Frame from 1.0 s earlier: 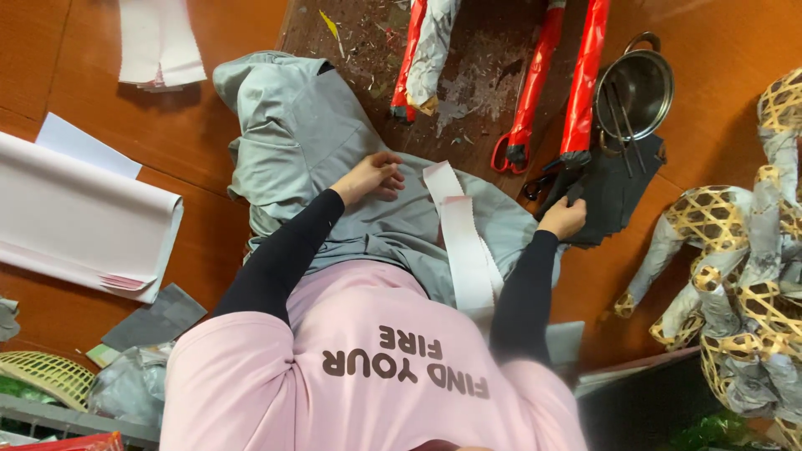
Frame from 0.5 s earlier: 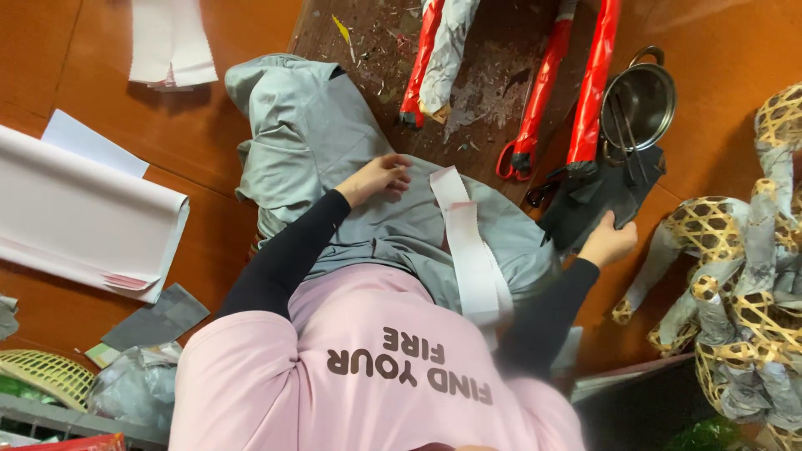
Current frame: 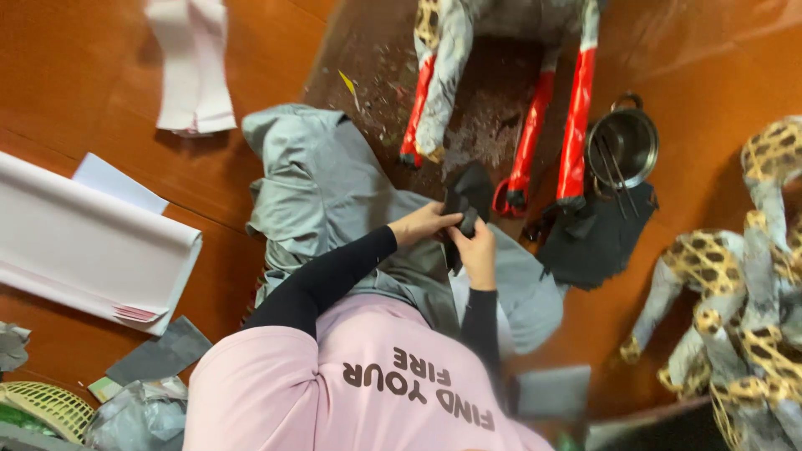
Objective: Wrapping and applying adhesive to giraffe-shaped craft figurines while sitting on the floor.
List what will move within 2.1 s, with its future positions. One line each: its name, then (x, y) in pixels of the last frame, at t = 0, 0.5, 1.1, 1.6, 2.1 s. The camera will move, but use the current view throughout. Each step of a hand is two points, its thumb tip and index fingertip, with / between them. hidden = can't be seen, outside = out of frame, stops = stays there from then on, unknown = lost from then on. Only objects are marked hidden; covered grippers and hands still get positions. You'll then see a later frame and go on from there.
black paper sheet: (467, 207) (441, 204) (530, 247) (474, 223) (431, 206)
left hand: (459, 216)/(461, 225) (432, 195)/(435, 197) (456, 214)/(467, 211) (453, 215)/(469, 177) (412, 184)/(414, 180)
right hand: (451, 224)/(460, 220) (607, 284)/(605, 278) (533, 264)/(535, 256) (463, 220)/(467, 214) (463, 214)/(466, 191)

